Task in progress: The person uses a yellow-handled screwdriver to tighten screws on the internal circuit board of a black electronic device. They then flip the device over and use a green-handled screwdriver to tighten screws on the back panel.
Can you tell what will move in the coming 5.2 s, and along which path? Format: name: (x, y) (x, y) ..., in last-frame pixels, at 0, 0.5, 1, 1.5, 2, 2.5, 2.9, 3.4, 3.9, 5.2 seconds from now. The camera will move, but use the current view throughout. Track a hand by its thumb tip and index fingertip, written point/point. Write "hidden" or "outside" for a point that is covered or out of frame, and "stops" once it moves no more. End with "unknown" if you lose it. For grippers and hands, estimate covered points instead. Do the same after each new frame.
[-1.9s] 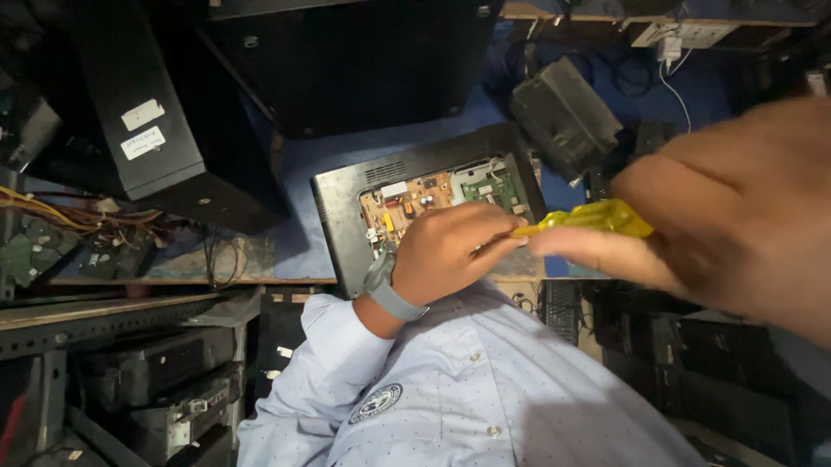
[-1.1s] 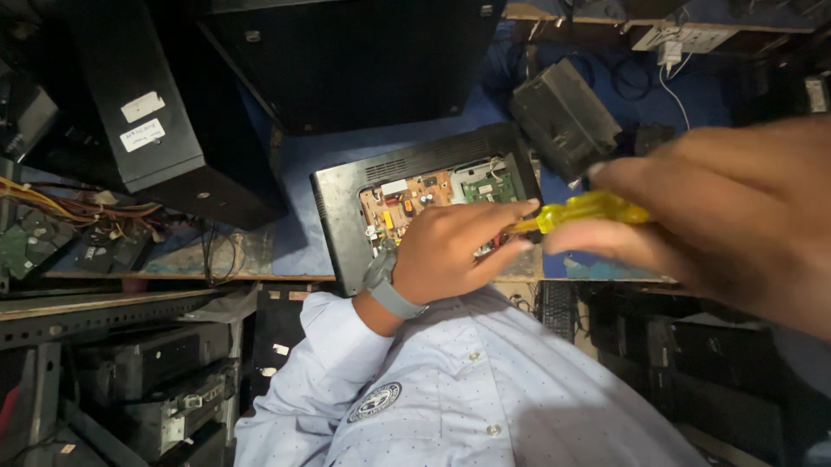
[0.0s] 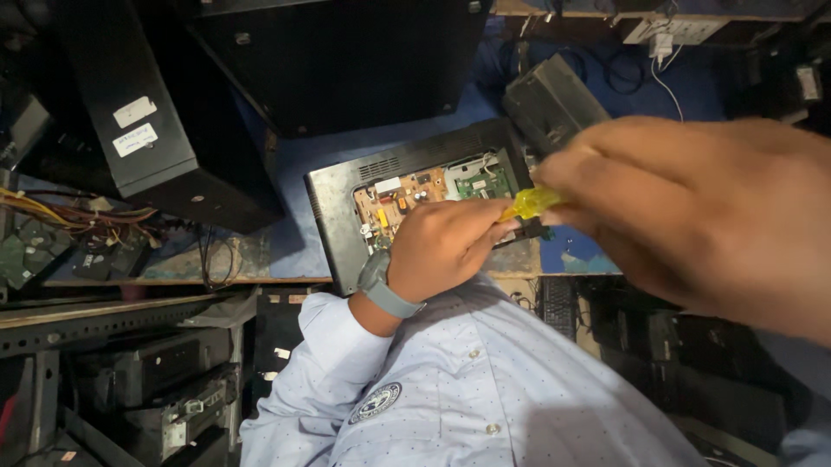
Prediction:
yellow-handled screwdriver: (526, 204) (533, 207) (562, 243) (399, 302) (448, 258) (508, 271) (502, 269) (481, 257) (499, 191) (488, 262)
small metal screw: hidden hidden hidden hidden hidden (533, 246) (502, 243) (462, 239) (419, 235) (396, 226)
left hand: (515, 228)/(511, 207) (508, 227)/(516, 210) (503, 243)/(505, 232) (443, 244)/(450, 246) (453, 252)/(475, 231) (542, 264)/(540, 244) (519, 268)/(528, 248) (484, 250)/(496, 221) (415, 238)/(415, 224) (392, 230)/(385, 218)
right hand: (571, 227)/(558, 173) (566, 224)/(572, 173) (617, 295)/(620, 227) (579, 254)/(580, 247) (569, 253)/(572, 248) (534, 254)/(526, 252) (525, 256)/(520, 259) (468, 330)/(458, 320) (537, 254)/(520, 229) (550, 282)/(535, 302)

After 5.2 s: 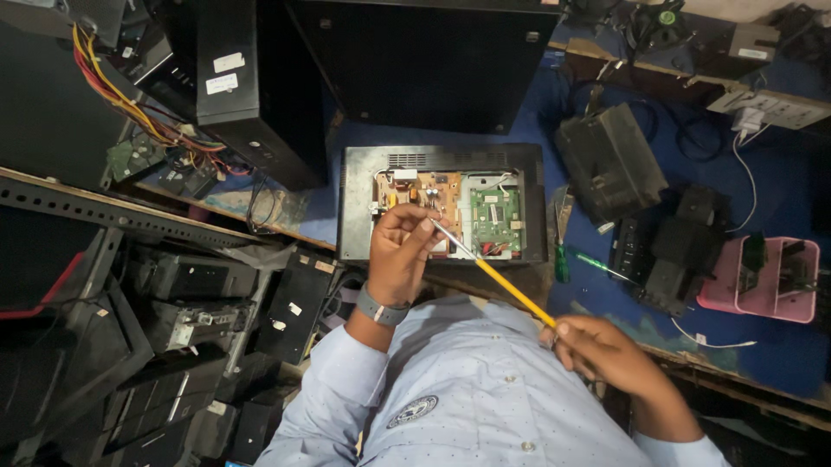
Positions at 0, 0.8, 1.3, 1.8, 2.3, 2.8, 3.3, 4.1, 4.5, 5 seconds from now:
yellow-handled screwdriver: (509, 287) (536, 238) (543, 173) (520, 161) (507, 156) (467, 143) (454, 139) (436, 136) (407, 128) (372, 107)
small metal screw: (431, 221) (431, 179) (416, 159) hidden hidden hidden hidden hidden hidden hidden
left hand: (426, 223)/(423, 210) (361, 198)/(357, 188) (375, 188)/(382, 168) (377, 182)/(386, 170) (373, 176)/(381, 163) (375, 179)/(381, 173) (373, 177)/(378, 171) (371, 179)/(377, 169) (380, 163)/(376, 139) (389, 144)/(392, 123)
right hand: (564, 325)/(543, 340) (588, 295)/(587, 269) (634, 222)/(625, 196) (633, 172)/(591, 135) (610, 149)/(572, 120) (566, 116)/(513, 102) (542, 115)/(496, 96) (488, 121)/(478, 84) (409, 64)/(444, 46) (378, 84)/(344, 50)

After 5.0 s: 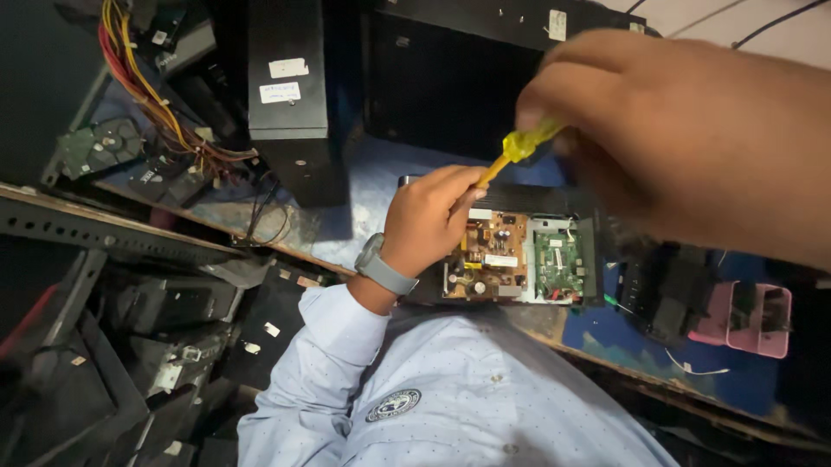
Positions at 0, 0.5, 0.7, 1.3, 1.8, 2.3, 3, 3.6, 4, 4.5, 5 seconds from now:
yellow-handled screwdriver: (501, 163) (505, 161) (506, 159) (499, 155) (502, 151) (508, 154) (513, 152) (510, 150) (516, 144) (516, 157) (580, 302)
left hand: (482, 192)/(488, 170) (492, 185)/(493, 163) (482, 189)/(500, 156) (490, 183)/(492, 158) (493, 183)/(505, 147) (495, 185)/(511, 145) (498, 189)/(494, 153) (508, 190)/(500, 145) (504, 169)/(508, 144) (492, 187)/(494, 162) (563, 289)/(582, 281)
right hand: (570, 162)/(535, 119) (529, 129)/(614, 118) (532, 132)/(542, 71) (508, 191)/(566, 155) (497, 175)/(556, 147) (504, 155)/(537, 93) (506, 118)/(562, 89) (549, 118)/(563, 68) (550, 108)/(576, 58) (553, 137)/(584, 90) (651, 375)/(637, 327)

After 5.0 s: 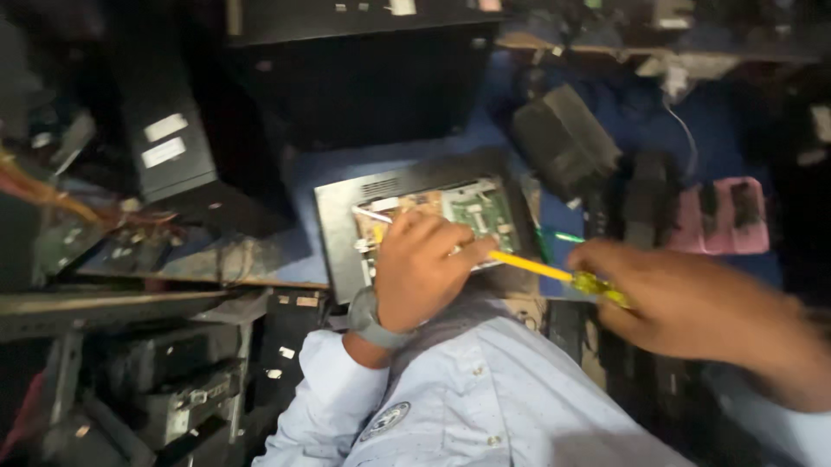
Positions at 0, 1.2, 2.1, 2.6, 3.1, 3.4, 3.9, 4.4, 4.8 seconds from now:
yellow-handled screwdriver: (513, 261) (593, 244) (590, 287) (517, 286) (483, 298) (483, 298) (480, 301) (466, 294) (530, 253)
small metal screw: hidden hidden (540, 299) (488, 295) (394, 274) (395, 272) (396, 273) (367, 252) (405, 217)
left hand: (477, 256)/(490, 244) (497, 316)/(505, 306) (535, 313)/(537, 301) (476, 292)/(482, 289) (385, 271)/(393, 263) (386, 273)/(395, 266) (389, 273)/(397, 264) (391, 264)/(392, 253) (418, 255)/(425, 237)
right hand: (594, 312)/(573, 268) (589, 276)/(591, 269) (551, 307)/(550, 295) (527, 316)/(522, 300) (525, 323)/(520, 310) (524, 321)/(517, 309) (525, 329)/(511, 329) (529, 349)/(520, 326) (612, 296)/(608, 269)

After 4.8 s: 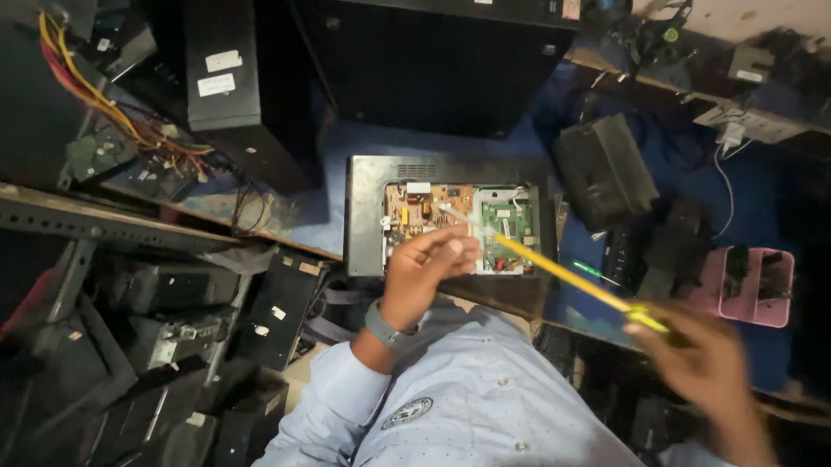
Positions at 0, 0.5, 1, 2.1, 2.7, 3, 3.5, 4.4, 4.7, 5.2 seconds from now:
yellow-handled screwdriver: (558, 270) (650, 230) (637, 219) (617, 215) (584, 188) (578, 184) (562, 170) (557, 170) (538, 161) (541, 164)
small metal screw: (441, 205) (505, 191) (500, 201) (492, 201) hidden hidden hidden hidden hidden hidden
left hand: (454, 245)/(464, 230) (396, 208)/(397, 198) (404, 211)/(400, 199) (404, 213)/(403, 200) (401, 212)/(401, 200) (401, 214)/(400, 200) (400, 211)/(400, 198) (399, 211)/(400, 199) (397, 211)/(398, 198) (523, 192)/(521, 145)
right hand: (633, 333)/(635, 305) (730, 290)/(735, 275) (730, 252)/(746, 245) (696, 249)/(700, 228) (672, 200)/(671, 171) (666, 206)/(663, 163) (643, 176)/(633, 137) (607, 185)/(639, 139) (610, 133)/(629, 119) (602, 149)/(612, 102)

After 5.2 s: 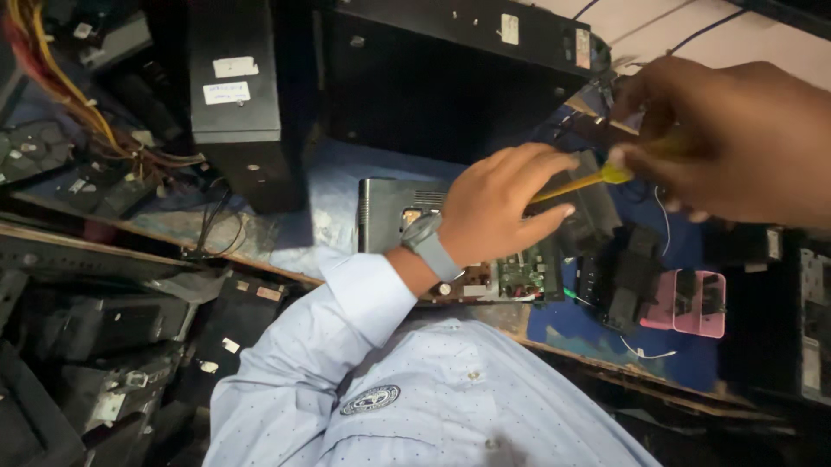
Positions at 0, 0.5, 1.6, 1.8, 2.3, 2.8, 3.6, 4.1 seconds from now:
yellow-handled screwdriver: (582, 183) (606, 172) (605, 163) (594, 164) (593, 155) stops
left hand: (566, 207)/(566, 164) (580, 196)/(590, 170) (585, 190)/(590, 166) (592, 188)/(577, 174) (579, 178)/(572, 163) (572, 182)/(570, 168) (566, 179)/(568, 154) (553, 185)/(575, 155)
right hand: (641, 170)/(644, 130) (679, 165)/(671, 127) (612, 155)/(664, 151) (619, 127)/(671, 129) (614, 132)/(664, 100) (610, 146)/(642, 117) (618, 132)/(653, 85) (619, 117)/(679, 96)

